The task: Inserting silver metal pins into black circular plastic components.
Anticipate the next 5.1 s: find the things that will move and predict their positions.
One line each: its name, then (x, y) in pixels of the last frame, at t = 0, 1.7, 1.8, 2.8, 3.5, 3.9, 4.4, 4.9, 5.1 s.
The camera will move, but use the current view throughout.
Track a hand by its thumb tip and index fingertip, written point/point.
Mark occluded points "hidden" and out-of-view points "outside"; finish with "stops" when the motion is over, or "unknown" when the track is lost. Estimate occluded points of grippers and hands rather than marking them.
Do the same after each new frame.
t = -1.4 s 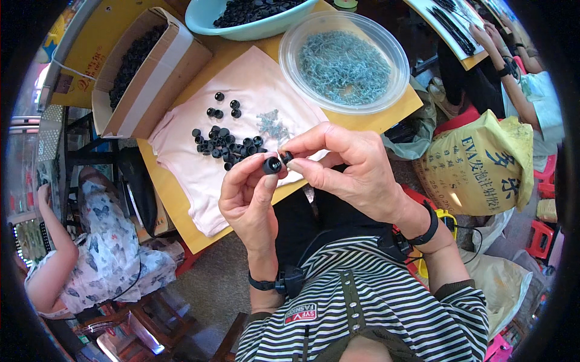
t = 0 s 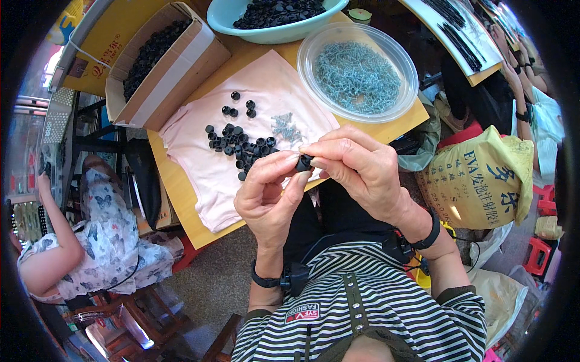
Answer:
black round plastic cap: (303, 165) (294, 155) (294, 153) hidden hidden hidden hidden hidden hidden
black plastic insert with pin: (306, 159) (293, 150) (293, 147) hidden hidden hidden hidden hidden hidden
small black plastic insert: hidden hidden hidden hidden hidden hidden (226, 107) (315, 137) (318, 139)
left hand: (304, 178)/(291, 159) (302, 166)/(268, 137) (299, 165)/(266, 136) (226, 143)/(219, 134) (218, 143)/(217, 135) (220, 139)/(219, 132) (220, 137)/(218, 130) (275, 144)/(274, 138) (292, 149)/(289, 145)
right hand: (319, 166)/(312, 148) (302, 163)/(296, 141) (302, 159)/(296, 137) (239, 124)/(234, 119) (235, 134)/(238, 126) (238, 132)/(238, 125) (237, 115)/(238, 108) (323, 140)/(321, 133) (326, 143)/(322, 136)

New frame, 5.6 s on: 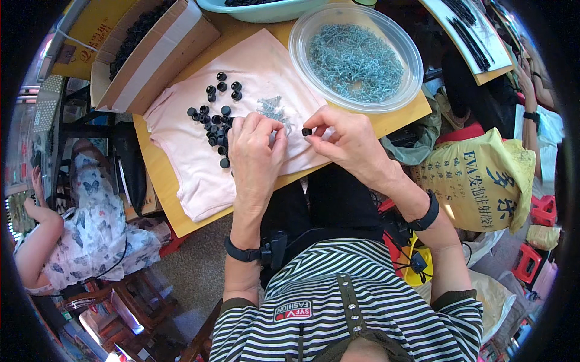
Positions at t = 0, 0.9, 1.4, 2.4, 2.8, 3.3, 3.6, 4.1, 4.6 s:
small black plastic insert: (307, 132) (303, 133) (297, 139) (296, 140) (299, 119) (310, 112) (308, 116) (281, 147) (303, 132)
silver metal pin: hidden (285, 134) (283, 140) (291, 139) (292, 123) (305, 114) (300, 121) (276, 150) (297, 138)
black round plastic cap: (237, 95) (237, 95) (237, 95) (237, 95) (237, 95) (237, 95) (236, 97) (261, 138) (275, 149)
left hand: (280, 132)/(279, 128) (271, 144)/(269, 128) (279, 154)/(268, 144) (287, 152)/(284, 144) (249, 116)/(240, 106) (241, 102)/(231, 97) (240, 103)/(231, 95) (271, 147)/(256, 119) (283, 158)/(265, 138)
right hand: (315, 140)/(313, 128) (314, 135)/(301, 124) (310, 137)/(291, 129) (306, 141)/(294, 135) (312, 122)/(299, 114) (324, 111)/(303, 103) (324, 116)/(306, 107) (295, 152)/(281, 136) (321, 133)/(300, 121)

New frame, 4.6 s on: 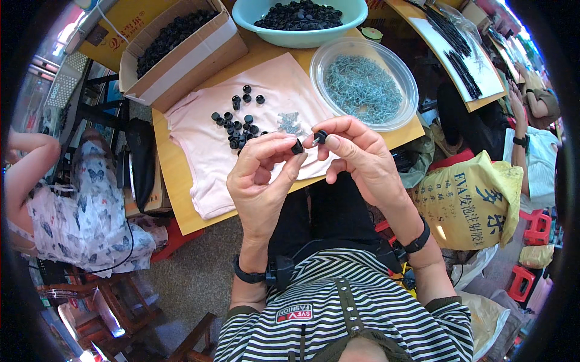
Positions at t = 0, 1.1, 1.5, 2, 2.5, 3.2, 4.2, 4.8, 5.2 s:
small black plastic insert: (320, 137) (314, 137) (305, 143) (311, 141) (316, 134) (312, 128) (312, 125) (312, 124) (308, 117)
black round plastic cap: (297, 147) (293, 142) (295, 144) (307, 141) (309, 137) (308, 123) (311, 120) (311, 119) (305, 112)
left hand: (300, 159)/(289, 139) (291, 159)/(282, 139) (289, 160)/(280, 142) (301, 158)/(292, 139) (303, 155)/(294, 133) (301, 146)/(295, 125) (306, 141)/(298, 128) (306, 141)/(298, 127) (304, 135)/(292, 118)
right hand: (335, 138)/(317, 129) (325, 143)/(316, 128) (315, 150)/(311, 132) (321, 150)/(317, 132) (325, 143)/(321, 123) (323, 132)/(314, 118) (316, 139)/(317, 115) (318, 138)/(319, 116) (312, 136)/(311, 110)

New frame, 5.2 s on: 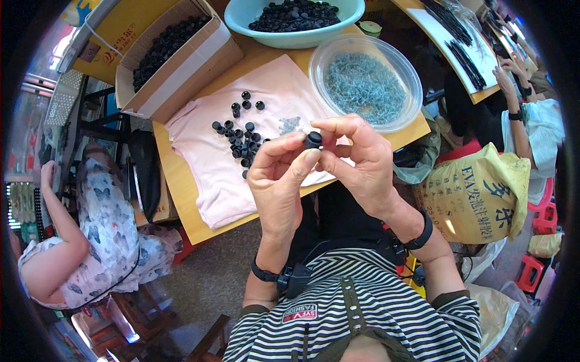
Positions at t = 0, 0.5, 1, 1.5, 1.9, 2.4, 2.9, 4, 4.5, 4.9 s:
small black plastic insert: (314, 138) (303, 142) (308, 139) (288, 140) (272, 139) (279, 142) hidden hidden hidden hidden
black round plastic cap: (313, 141) (301, 144) (307, 140) (286, 141) (272, 142) (277, 142) hidden hidden hidden hidden
left hand: (312, 159)/(298, 142) (306, 157)/(269, 136) (310, 154)/(275, 130) (290, 156)/(272, 135) (260, 149)/(265, 138) (255, 147)/(271, 141) (249, 130)/(261, 132) (237, 157)/(232, 150) (241, 160)/(239, 154) (241, 157)/(238, 152)
right hand: (320, 156)/(318, 131) (323, 150)/(307, 134) (323, 134)/(307, 133) (306, 131)/(296, 135) (289, 140)/(280, 131) (292, 148)/(285, 133) (312, 90)/(319, 81) (255, 121)/(252, 116) (257, 135)/(253, 129) (251, 131)/(252, 125)

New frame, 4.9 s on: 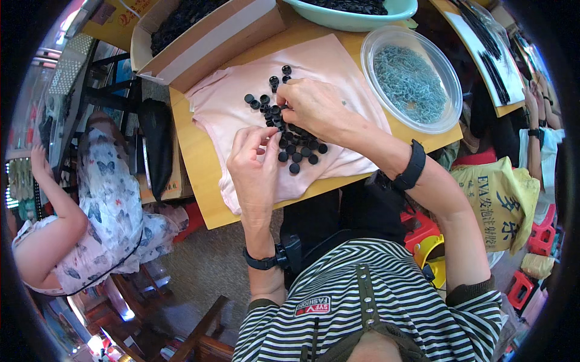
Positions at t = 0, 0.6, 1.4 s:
left hand: (277, 137)/(274, 130) (287, 137)/(284, 131) (323, 107)/(322, 100)
right hand: (288, 109)/(288, 103) (325, 100)/(328, 96) (366, 140)/(365, 131)

